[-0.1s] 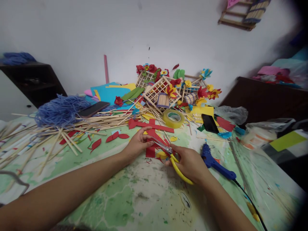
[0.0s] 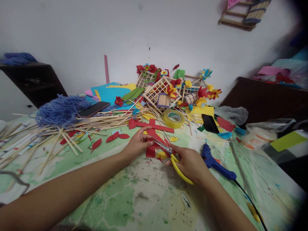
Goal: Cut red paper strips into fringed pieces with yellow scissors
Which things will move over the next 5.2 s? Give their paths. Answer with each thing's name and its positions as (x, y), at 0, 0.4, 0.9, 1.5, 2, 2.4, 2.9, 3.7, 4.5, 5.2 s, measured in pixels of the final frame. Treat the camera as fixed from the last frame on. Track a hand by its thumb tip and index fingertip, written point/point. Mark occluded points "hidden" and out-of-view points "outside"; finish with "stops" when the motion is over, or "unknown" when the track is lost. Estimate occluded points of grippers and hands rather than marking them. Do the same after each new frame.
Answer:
yellow and red handled scissors: (172, 155) (172, 155) (172, 154) (171, 155) (171, 154) (173, 151) (174, 150) (172, 153) (172, 152) (189, 144)
red paper strip: (156, 137) (155, 138) (155, 137) (155, 137) (155, 137) (159, 142) (161, 147) (160, 146) (157, 141) (163, 145)
left hand: (155, 142)/(152, 128) (154, 141)/(151, 127) (154, 139)/(151, 125) (154, 141)/(151, 126) (154, 140)/(151, 126) (152, 138)/(150, 127) (162, 158)/(160, 132) (165, 155)/(159, 135) (155, 141)/(150, 127) (123, 116)/(124, 118)
right hand: (168, 160)/(169, 146) (169, 159)/(170, 147) (169, 158)/(170, 148) (167, 160)/(169, 147) (168, 158)/(169, 148) (171, 154)/(173, 146) (168, 156)/(169, 141) (167, 158)/(165, 145) (171, 157)/(172, 143) (186, 148)/(189, 136)

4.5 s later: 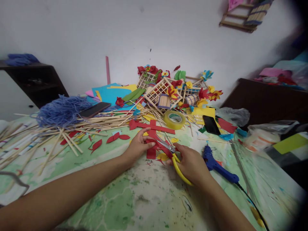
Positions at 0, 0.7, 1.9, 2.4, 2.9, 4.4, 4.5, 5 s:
yellow and red handled scissors: (174, 154) (191, 146) (184, 148) (180, 147) (184, 148) stops
red paper strip: (158, 142) (164, 146) (164, 145) (163, 145) (159, 143) (161, 146) stops
red paper leaf cutout: hidden (123, 124) (122, 130) stops
left hand: (157, 143)/(151, 128) (124, 117)/(126, 119) (149, 144)/(152, 140) (149, 144)/(153, 141) (156, 141)/(157, 140) (162, 152)/(162, 139) (162, 151)/(162, 138) (162, 155)/(163, 137)
right hand: (172, 159)/(173, 145) (188, 149)/(191, 137) (186, 153)/(188, 136) (182, 149)/(184, 137) (160, 150)/(151, 145) (159, 153)/(162, 153) (159, 153)/(162, 153) (160, 150)/(164, 153)

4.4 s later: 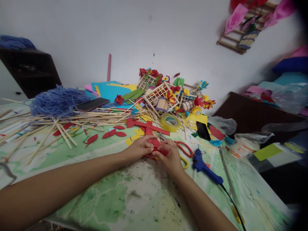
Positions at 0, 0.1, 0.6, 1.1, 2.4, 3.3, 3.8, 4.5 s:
left hand: (157, 150)/(158, 138) (157, 149)/(157, 138) (157, 153)/(159, 137) (157, 152)/(158, 136) (155, 156)/(160, 139) (156, 147)/(158, 138) (155, 150)/(156, 135) (151, 140)/(150, 128)
right hand: (153, 151)/(157, 152) (153, 151)/(157, 152) (155, 149)/(158, 151) (155, 149)/(160, 157) (166, 143)/(165, 154) (160, 146)/(160, 157) (158, 148)/(157, 155) (178, 156)/(176, 145)

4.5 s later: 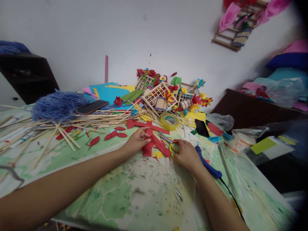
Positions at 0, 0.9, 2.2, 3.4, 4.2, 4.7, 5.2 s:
yellow and red handled scissors: (174, 146) (167, 145) (165, 149) stops
red paper strip: (158, 143) (154, 138) (152, 136) stops
left hand: (152, 140)/(151, 128) (151, 137)/(147, 124) (152, 138)/(148, 124) (150, 136)/(147, 123) (149, 134)/(145, 122) (150, 137)/(148, 123) (151, 137)/(148, 124)
right hand: (178, 154)/(176, 143) (167, 150)/(168, 140) (163, 157)/(164, 142) (163, 156)/(164, 143) (160, 157)/(163, 145) stops

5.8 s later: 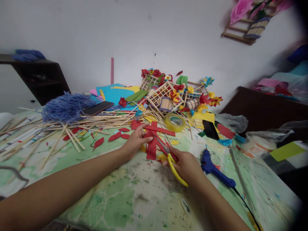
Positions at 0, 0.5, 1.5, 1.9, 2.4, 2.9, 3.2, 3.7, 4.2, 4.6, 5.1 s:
red paper strip: (154, 138) (153, 138) (154, 139) (153, 138) (153, 139) (162, 148) (159, 162) (159, 150) (160, 143) (157, 140) (156, 140)
left hand: (154, 138)/(151, 124) (153, 136)/(148, 123) (154, 136)/(150, 123) (154, 138)/(150, 124) (155, 139)/(151, 124) (163, 159)/(162, 137) (165, 171)/(170, 151) (164, 157)/(161, 137) (158, 141)/(151, 124) (158, 144)/(154, 127) (157, 145)/(154, 127)
right hand: (165, 160)/(168, 148) (164, 161)/(168, 149) (164, 160)/(167, 149) (163, 161)/(167, 148) (162, 161)/(166, 148) (165, 158)/(166, 145) (162, 163)/(160, 147) (165, 161)/(163, 148) (170, 158)/(172, 144) (166, 162)/(170, 145) (167, 162)/(169, 146)

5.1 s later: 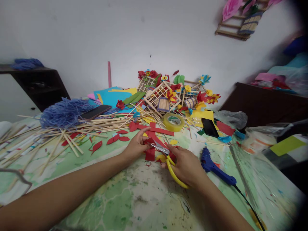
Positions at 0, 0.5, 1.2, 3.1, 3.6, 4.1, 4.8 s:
red paper strip: (154, 141) (152, 141) (154, 140) (158, 147) (159, 149) (157, 147) (155, 142)
left hand: (155, 146)/(151, 127) (155, 144)/(150, 126) (152, 139)/(147, 123) (160, 155)/(157, 135) (162, 158)/(159, 134) (160, 152)/(156, 134) (155, 143)/(150, 128)

